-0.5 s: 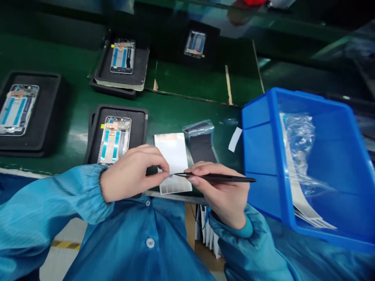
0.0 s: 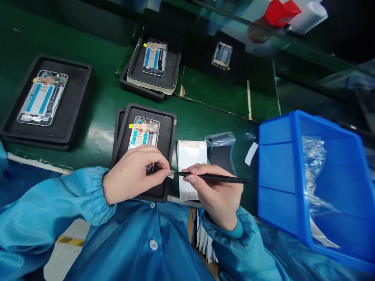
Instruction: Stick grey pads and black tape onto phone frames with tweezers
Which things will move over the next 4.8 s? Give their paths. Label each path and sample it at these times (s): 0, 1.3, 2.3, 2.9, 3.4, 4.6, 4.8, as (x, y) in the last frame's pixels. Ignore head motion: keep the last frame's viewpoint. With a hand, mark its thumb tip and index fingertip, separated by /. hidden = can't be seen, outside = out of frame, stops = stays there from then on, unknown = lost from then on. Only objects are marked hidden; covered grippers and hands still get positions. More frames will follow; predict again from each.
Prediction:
black tweezers: (212, 177) (168, 131) (167, 133) (202, 163) (201, 183) (235, 193) (237, 197)
black foam tray with phone frame: (144, 144) (145, 150) (144, 147) (145, 146) (144, 149) (98, 90) (98, 90)
small grey pad: (171, 174) (147, 131) (146, 132) hidden hidden hidden hidden
left hand: (166, 168)/(168, 171) (126, 152)/(133, 140) (137, 144)/(145, 134) (133, 151)/(142, 138) (115, 139)/(115, 129) (194, 183)/(201, 174) (189, 188)/(201, 178)
right hand: (184, 174)/(191, 171) (150, 128)/(153, 129) (151, 130)/(154, 131) (178, 156)/(182, 156) (176, 177)/(180, 174) (214, 188)/(217, 186) (216, 192)/(219, 192)

